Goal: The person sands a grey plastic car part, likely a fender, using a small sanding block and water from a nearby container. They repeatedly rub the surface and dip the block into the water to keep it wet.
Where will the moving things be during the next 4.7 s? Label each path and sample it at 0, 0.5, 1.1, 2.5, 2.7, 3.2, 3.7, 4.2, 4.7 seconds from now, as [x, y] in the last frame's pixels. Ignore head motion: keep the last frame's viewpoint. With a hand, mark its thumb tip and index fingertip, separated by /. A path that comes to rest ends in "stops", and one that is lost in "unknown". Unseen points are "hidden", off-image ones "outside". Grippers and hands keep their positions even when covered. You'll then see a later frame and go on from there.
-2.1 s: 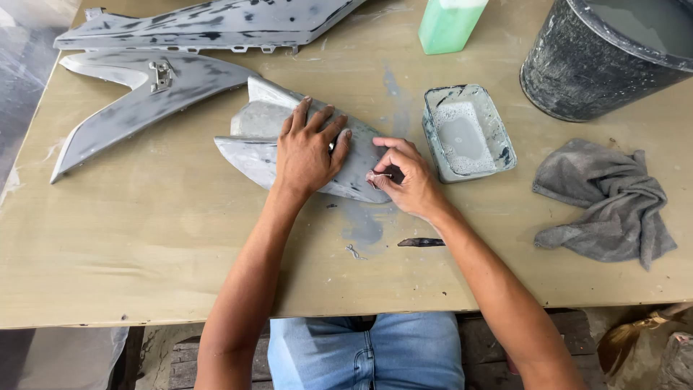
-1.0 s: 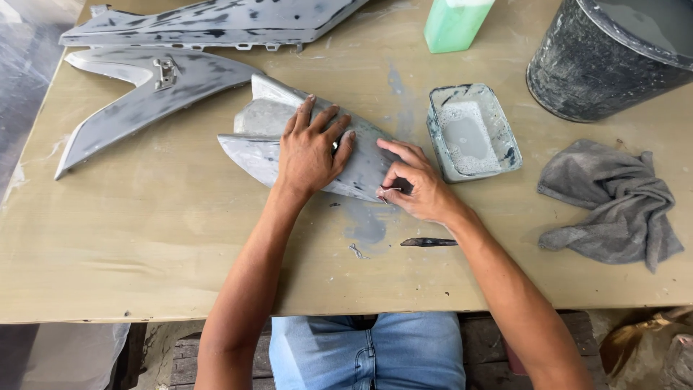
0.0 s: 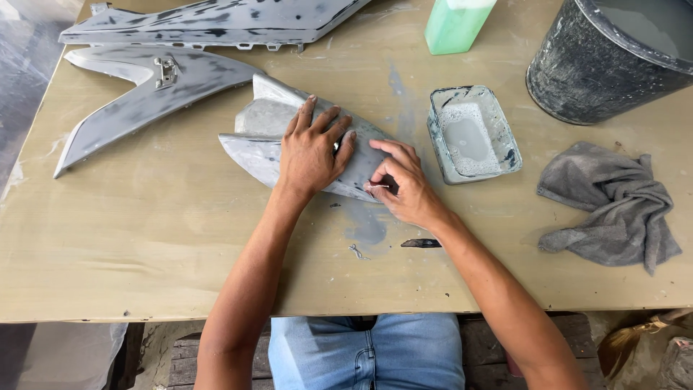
small folded sandpaper piece: [374, 187] [377, 189] [390, 176] [379, 187] [384, 187] [380, 187] stops
right hand: [365, 185]/[375, 180] [369, 186]/[379, 182] [391, 177]/[396, 169] [372, 191]/[380, 180] [378, 193]/[385, 182] [375, 191]/[380, 180] [366, 188]/[374, 178] [367, 184]/[374, 175] [372, 186]/[380, 178]

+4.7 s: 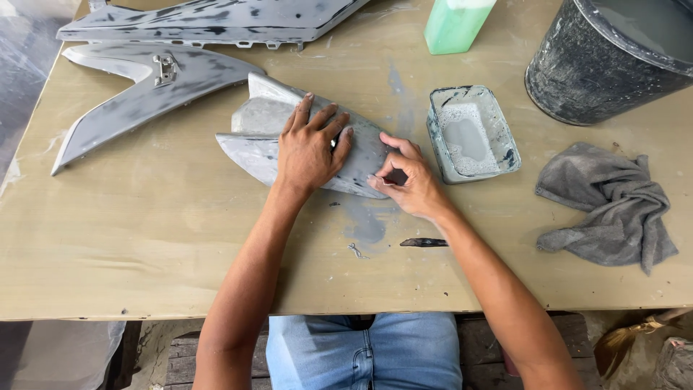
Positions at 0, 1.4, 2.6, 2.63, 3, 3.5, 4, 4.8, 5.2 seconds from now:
small folded sandpaper piece: [376, 181] [379, 184] [377, 184] [375, 183] [397, 191] [395, 193] [391, 191] [392, 189] [384, 187]
right hand: [371, 184]/[379, 176] [374, 189]/[380, 179] [370, 187]/[379, 180] [368, 186]/[377, 179] [389, 195]/[397, 185] [387, 198]/[395, 187] [383, 194]/[393, 186] [384, 191]/[393, 184] [375, 188]/[385, 182]

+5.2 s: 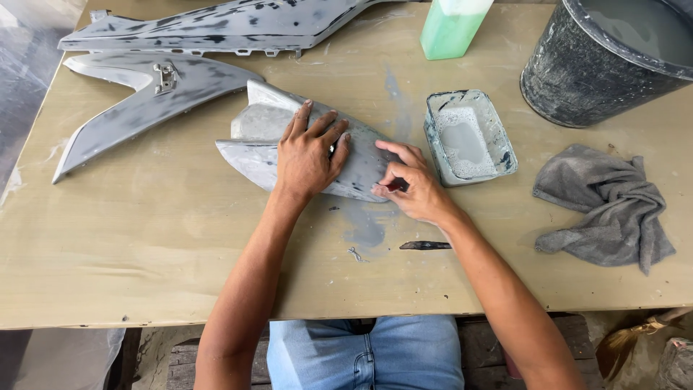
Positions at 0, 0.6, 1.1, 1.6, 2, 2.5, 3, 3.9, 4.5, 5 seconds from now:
small folded sandpaper piece: [381, 190] [394, 192] [393, 190] [390, 190] [394, 196] [386, 195] [386, 196] [395, 192] [400, 191] [397, 180]
left hand: [343, 132]/[345, 122] [344, 132]/[346, 122] [345, 132]/[346, 121] [345, 131]/[346, 122] [344, 131]/[347, 121] [344, 131]/[346, 122] [343, 132]/[344, 121] [345, 132]/[347, 122] [344, 134]/[346, 122] [361, 155]/[357, 134]
right hand: [373, 191]/[382, 185] [388, 195]/[394, 188] [385, 192]/[392, 186] [383, 192]/[390, 184] [389, 197]/[395, 191] [380, 198]/[386, 188] [380, 197]/[387, 189] [387, 195]/[398, 184] [393, 178]/[398, 176] [410, 162]/[402, 162]

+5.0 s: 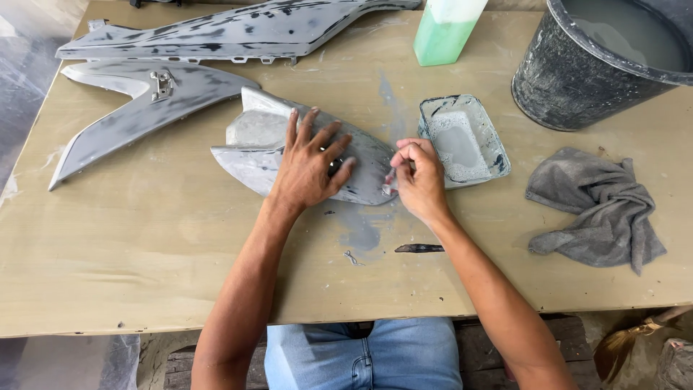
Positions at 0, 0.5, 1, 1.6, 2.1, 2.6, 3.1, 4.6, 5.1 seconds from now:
small folded sandpaper piece: [390, 182] [371, 172] [387, 170] [385, 188] hidden hidden hidden [377, 184] [390, 173]
left hand: [353, 158]/[349, 137] [363, 169]/[360, 165] [329, 138]/[322, 119] [335, 141]/[328, 126] [329, 137]/[329, 125] [315, 132]/[314, 115] [323, 133]/[325, 128] [340, 153]/[334, 128] [345, 154]/[335, 125]
right hand: [402, 164]/[393, 165] [392, 172]/[383, 164] [395, 178]/[381, 172] [406, 200]/[380, 191] [378, 205]/[366, 179] [339, 208]/[333, 164] [341, 213]/[333, 167] [393, 192]/[373, 184] [405, 185]/[389, 177]

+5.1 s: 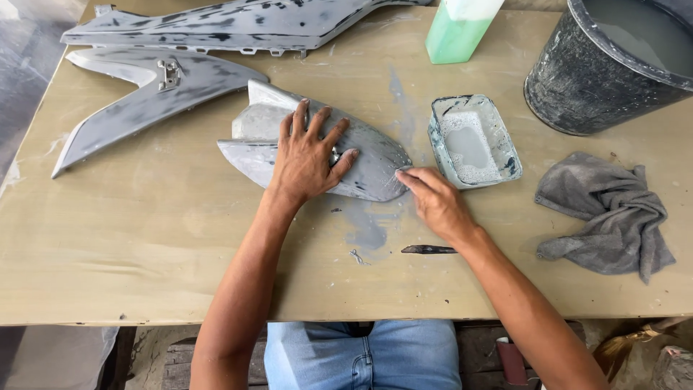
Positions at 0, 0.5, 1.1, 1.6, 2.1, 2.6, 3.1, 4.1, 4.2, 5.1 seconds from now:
small folded sandpaper piece: [400, 173] [386, 186] [385, 187] [395, 180] [392, 181] [388, 184] [386, 186] [381, 192] [393, 177] [391, 178]
left hand: [355, 152]/[345, 122] [355, 151]/[345, 122] [354, 150]/[345, 122] [354, 151]/[344, 122] [353, 152]/[344, 123] [355, 155]/[347, 124] [362, 208]/[355, 130] [338, 202]/[360, 140] [337, 201]/[357, 142] [357, 149]/[335, 115]
right hand: [414, 185]/[398, 177] [401, 200]/[384, 193] [397, 201]/[381, 193] [408, 192]/[391, 183] [410, 194]/[390, 186] [409, 194]/[387, 183] [405, 198]/[388, 186] [400, 200]/[379, 195] [414, 188]/[390, 176] [409, 189]/[388, 181]

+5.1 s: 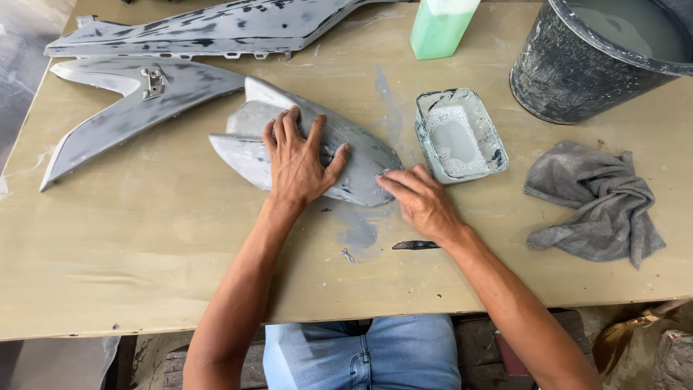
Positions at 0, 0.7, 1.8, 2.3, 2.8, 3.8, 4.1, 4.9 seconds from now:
grey tapered plastic fender: [302, 147] [305, 144] [305, 142] [305, 145] [305, 145] [307, 143] [307, 142] [313, 133]
small folded sandpaper piece: [381, 178] [375, 190] [370, 190] [374, 196] [375, 197] [383, 198] [366, 184] [374, 197]
left hand: [346, 149]/[322, 117] [335, 138]/[327, 122] [335, 134]/[323, 124] [335, 128]/[318, 116] [331, 128]/[319, 121] [332, 125]/[322, 120] [330, 130]/[321, 119] [330, 190]/[294, 164]
right hand: [400, 188]/[379, 180] [377, 221]/[366, 197] [370, 190]/[374, 184] [373, 193]/[379, 188] [376, 193]/[380, 190] [384, 196]/[387, 193] [367, 183]/[373, 179] [376, 196]/[380, 192]

